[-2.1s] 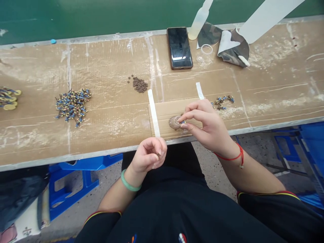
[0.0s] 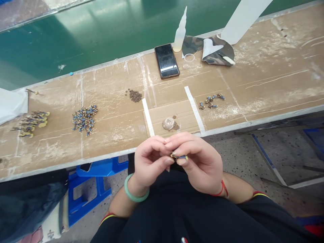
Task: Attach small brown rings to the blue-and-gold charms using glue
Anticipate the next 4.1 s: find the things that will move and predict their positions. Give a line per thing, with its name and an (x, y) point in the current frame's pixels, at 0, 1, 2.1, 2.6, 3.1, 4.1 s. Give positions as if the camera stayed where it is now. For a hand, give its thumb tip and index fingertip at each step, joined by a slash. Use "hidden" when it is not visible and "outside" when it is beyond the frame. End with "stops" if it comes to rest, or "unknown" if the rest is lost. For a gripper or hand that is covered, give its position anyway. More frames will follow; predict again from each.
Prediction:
blue-and-gold charm: (179, 157) (203, 147) (215, 107) hidden hidden hidden
blue-and-gold charm: hidden hidden hidden hidden (92, 135) (168, 149)
small brown ring: (172, 156) (194, 141) hidden hidden hidden hidden
left hand: (174, 162)/(170, 162) (191, 170)/(200, 139) (147, 141)/(149, 132) (78, 143)/(79, 141) (99, 138)/(100, 139) (165, 147)/(164, 157)
right hand: (176, 159)/(170, 160) (186, 149)/(180, 145) (215, 111)/(221, 100) unknown

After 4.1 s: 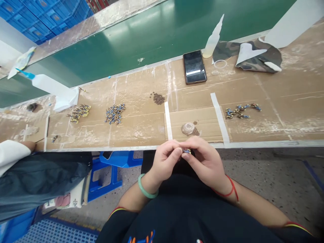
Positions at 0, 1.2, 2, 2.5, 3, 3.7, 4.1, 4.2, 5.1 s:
blue-and-gold charm: (186, 151) (215, 145) (226, 138) (214, 135) (210, 127) (192, 128) (194, 129) (194, 129) (207, 128)
small brown ring: hidden hidden hidden hidden (179, 146) (173, 142) (173, 142) (173, 142) (179, 139)
left hand: (183, 148)/(180, 159) (155, 106)/(159, 108) (211, 162)/(215, 166) (215, 169)/(200, 167) (182, 146)/(180, 149) (174, 145)/(173, 141) (173, 143)/(174, 141) (174, 143)/(174, 142) (181, 142)/(180, 138)
right hand: (181, 152)/(174, 148) (206, 144)/(210, 140) (215, 138)/(220, 132) (208, 134)/(206, 131) (207, 128)/(204, 126) (190, 129)/(187, 129) (193, 129)/(190, 129) (194, 130)/(192, 130) (203, 128)/(199, 129)

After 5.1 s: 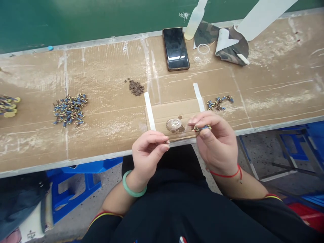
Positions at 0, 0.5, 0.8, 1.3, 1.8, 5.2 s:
blue-and-gold charm: (202, 128) (204, 153) (206, 158) (210, 152) (226, 153) hidden
small brown ring: (169, 143) (191, 154) (193, 158) (199, 151) (214, 150) hidden
left hand: (171, 146)/(169, 141) (191, 161)/(189, 155) (195, 166)/(192, 160) (189, 160)/(197, 149) (196, 165)/(213, 150) (97, 143)/(94, 144)
right hand: (198, 129)/(192, 130) (204, 157)/(202, 153) (204, 162)/(205, 158) (204, 155)/(207, 151) (221, 155)/(210, 152) unknown

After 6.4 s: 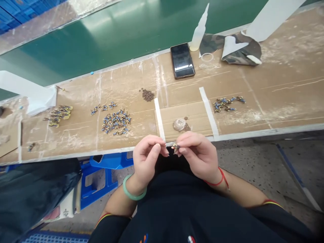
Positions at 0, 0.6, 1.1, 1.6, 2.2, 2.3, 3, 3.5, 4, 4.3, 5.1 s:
blue-and-gold charm: (177, 147) (189, 145) (204, 136) (204, 138) (213, 131) (212, 131) (208, 134) (213, 126) (203, 121) (188, 124) (185, 125)
small brown ring: hidden hidden hidden hidden hidden hidden hidden (178, 147) (160, 143) (156, 143) (163, 144)
left hand: (160, 144)/(166, 146) (187, 146)/(183, 150) (135, 92)/(139, 95) (135, 92)/(139, 96) (201, 165)/(204, 165) (206, 166)/(202, 167) (210, 172)/(202, 173) (179, 148)/(175, 150) (157, 140)/(161, 149) (154, 139)/(160, 150) (159, 140)/(166, 150)
right hand: (177, 148)/(175, 150) (185, 146)/(183, 145) (197, 137)/(198, 135) (196, 140)/(198, 139) (206, 131)/(210, 129) (205, 131)/(210, 129) (204, 135)/(202, 132) (210, 127)/(206, 123) (199, 122)/(199, 119) (182, 126)/(182, 125) (182, 127)/(180, 126)

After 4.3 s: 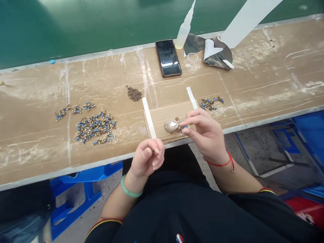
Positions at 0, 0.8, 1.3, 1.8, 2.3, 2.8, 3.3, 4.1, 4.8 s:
blue-and-gold charm: (183, 126) (178, 127) (180, 126) (180, 146) (187, 157) (190, 159) (204, 163) (215, 135) hidden
small brown ring: (153, 152) (160, 151) (159, 150) (169, 151) (178, 158) (181, 158) (195, 158) (207, 135) hidden
left hand: (151, 148)/(156, 159) (156, 148)/(163, 157) (156, 147)/(163, 156) (168, 152)/(170, 156) (180, 161)/(179, 161) (186, 160)/(184, 161) (186, 163)/(203, 160) (203, 168)/(209, 132) (138, 144)/(139, 135)
right hand: (178, 129)/(177, 128) (175, 128)/(173, 128) (179, 126)/(178, 126) (180, 149)/(174, 147) (182, 163)/(181, 156) (185, 165)/(185, 158) (197, 164)/(196, 159) (213, 137)/(208, 136) unknown

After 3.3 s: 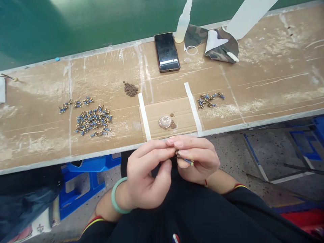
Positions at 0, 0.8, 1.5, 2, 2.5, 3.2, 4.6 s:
blue-and-gold charm: (185, 159) (198, 131) hidden hidden hidden hidden hidden
blue-and-gold charm: hidden hidden hidden (97, 136) (110, 145) hidden (187, 133)
small brown ring: (177, 153) (190, 130) hidden hidden hidden hidden hidden
left hand: (169, 158)/(184, 155) (187, 164)/(193, 128) (129, 138)/(130, 130) (95, 139)/(97, 139) (111, 146)/(114, 147) (151, 147)/(154, 152) (119, 99)/(126, 103)
right hand: (177, 159)/(175, 153) (194, 133)/(191, 132) unknown

